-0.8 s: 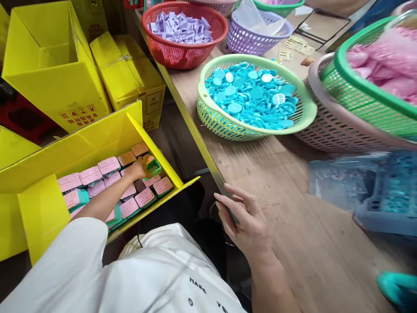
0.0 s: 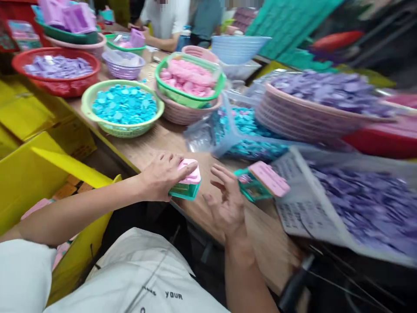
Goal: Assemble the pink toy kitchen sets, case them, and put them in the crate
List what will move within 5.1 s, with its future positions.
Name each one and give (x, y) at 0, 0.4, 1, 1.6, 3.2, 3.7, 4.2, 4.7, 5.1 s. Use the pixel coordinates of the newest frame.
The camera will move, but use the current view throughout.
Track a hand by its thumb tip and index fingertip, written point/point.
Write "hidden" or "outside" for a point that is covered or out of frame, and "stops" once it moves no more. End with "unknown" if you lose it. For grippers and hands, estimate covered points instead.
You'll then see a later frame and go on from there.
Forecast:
pink and teal toy kitchen set: (186, 178) (208, 174) (203, 168) (189, 162) stops
pink and teal toy kitchen set: hidden hidden hidden hidden (41, 216) (51, 211) (171, 187) (240, 200) (253, 196)
pink and teal toy kitchen set: hidden hidden hidden hidden hidden (42, 219) (82, 209) (142, 193) (208, 174)
left hand: (167, 193)/(194, 165) (201, 190)/(228, 158) (200, 152)/(199, 147) (201, 146)/(195, 140) (54, 215)/(45, 203) (54, 221)/(44, 197) unknown
right hand: (201, 191)/(208, 170) (221, 173)/(220, 155) (203, 179)/(214, 158) (212, 171)/(208, 160) unknown

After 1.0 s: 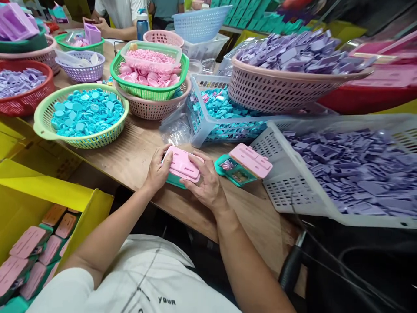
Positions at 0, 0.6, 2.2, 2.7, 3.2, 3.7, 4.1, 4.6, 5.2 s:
teal toy kitchen body: (237, 170) (237, 170) (237, 170) (237, 170) (237, 170) (237, 170) (237, 170) (230, 164) (247, 190)
pink toy top panel: (251, 160) (251, 160) (251, 160) (251, 160) (251, 160) (251, 160) (251, 160) (260, 154) (263, 180)
pink and teal toy kitchen set: (181, 167) (166, 164) (166, 164) (166, 164) (166, 164) (166, 164) (166, 164) (148, 150) (147, 146)
pink and teal toy kitchen set: hidden hidden (28, 251) (36, 245) (142, 202) (220, 194) (234, 187) (217, 169) (217, 169)
pink and teal toy kitchen set: hidden hidden hidden (31, 253) (68, 235) (121, 209) (190, 170) (173, 156) (173, 156)
left hand: (172, 153)/(173, 146) (169, 148)/(165, 140) (42, 247)/(31, 236) (42, 255)/(27, 230) unknown
right hand: (180, 180)/(187, 156) (185, 172)/(181, 160) unknown

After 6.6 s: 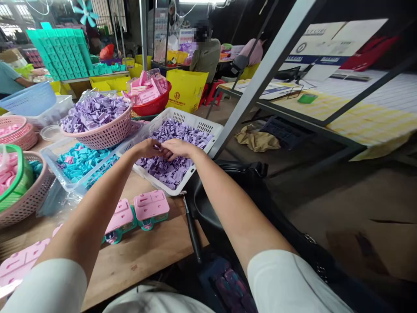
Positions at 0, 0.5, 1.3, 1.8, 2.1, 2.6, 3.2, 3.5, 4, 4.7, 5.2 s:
teal toy kitchen body: (151, 216) (151, 216) (151, 216) (151, 216) (151, 216) (151, 216) (151, 216) (151, 216) (151, 216) (149, 221) (135, 225)
pink toy top panel: (151, 205) (151, 205) (151, 205) (151, 205) (151, 205) (151, 205) (151, 205) (151, 205) (151, 205) (147, 209) (136, 214)
pink and teal toy kitchen set: (23, 268) (23, 268) (23, 268) (23, 268) (23, 268) (23, 268) (23, 268) (23, 268) (23, 268) (21, 283) outside
left hand: (154, 154)/(158, 152) (162, 169)/(163, 164) (157, 157)/(163, 154) (160, 160)/(159, 155) (163, 147)/(159, 149) (160, 167)/(160, 164) (156, 131)/(162, 137) (151, 132)/(156, 138) (135, 189)/(134, 203) (54, 238)/(51, 230) (57, 249)/(55, 243)
right hand: (161, 148)/(159, 152) (165, 146)/(162, 147) (170, 169)/(171, 165) (164, 148)/(170, 150) (163, 138)/(172, 141) (163, 139)/(173, 142) (163, 141)/(165, 141) (166, 149)/(164, 152) (158, 155)/(160, 158) (155, 212)/(156, 204) (161, 221)/(158, 216)

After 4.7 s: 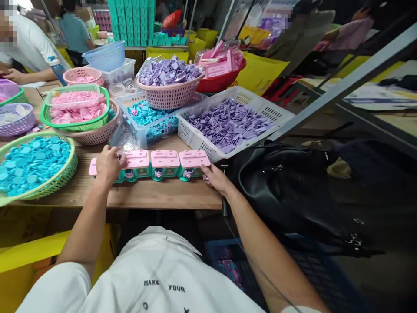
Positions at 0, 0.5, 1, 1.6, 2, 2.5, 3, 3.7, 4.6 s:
teal toy kitchen body: (193, 169) (181, 168) stops
pink toy top panel: (194, 159) (184, 161) stops
pink and teal toy kitchen set: (104, 170) (93, 168) stops
small purple plastic door: hidden (190, 180) (196, 177) (193, 153) (193, 154) (192, 154) (190, 158) stops
small purple plastic door: hidden hidden hidden hidden hidden hidden (167, 165) (158, 151) hidden
left hand: (124, 153)/(120, 149) (133, 155)/(130, 153) (182, 167)/(181, 161) (187, 177)/(190, 169) (187, 177)/(192, 169) (189, 175)/(191, 170) (162, 152)/(164, 166) (161, 154)/(154, 155) (126, 139)/(134, 148)
right hand: (201, 164)/(197, 163) (200, 174)/(196, 173) (196, 172)/(197, 175) (193, 148)/(190, 151) (192, 150)/(189, 153) (194, 151)/(189, 151) (167, 161)/(165, 156) (161, 150)/(157, 151) (126, 149)/(129, 151)

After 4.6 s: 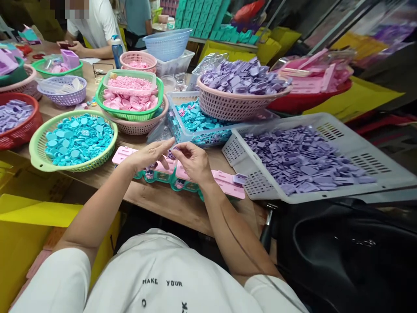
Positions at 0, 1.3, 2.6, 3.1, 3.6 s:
small purple plastic door: hidden hidden (146, 142) (135, 150) (137, 151)
left hand: (177, 139)/(178, 149) (172, 154)/(173, 154) (141, 135)/(140, 136) (137, 156)/(137, 155) (143, 155)/(133, 154)
right hand: (171, 149)/(172, 151) (181, 174)/(178, 157) (141, 145)/(142, 144) (142, 153)/(141, 156) (139, 152)/(140, 155)

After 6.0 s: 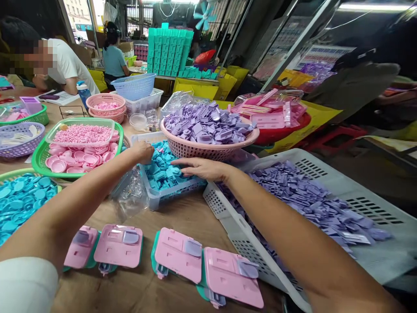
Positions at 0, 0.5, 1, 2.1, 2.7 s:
left hand: (149, 160)/(150, 159) (170, 163)/(169, 163) (169, 166)/(170, 163) (147, 145)/(151, 141) (171, 167)/(172, 160)
right hand: (180, 173)/(169, 167) (186, 173)/(178, 171) (173, 178)/(176, 178) (178, 183)/(174, 178) (168, 156)/(164, 154)

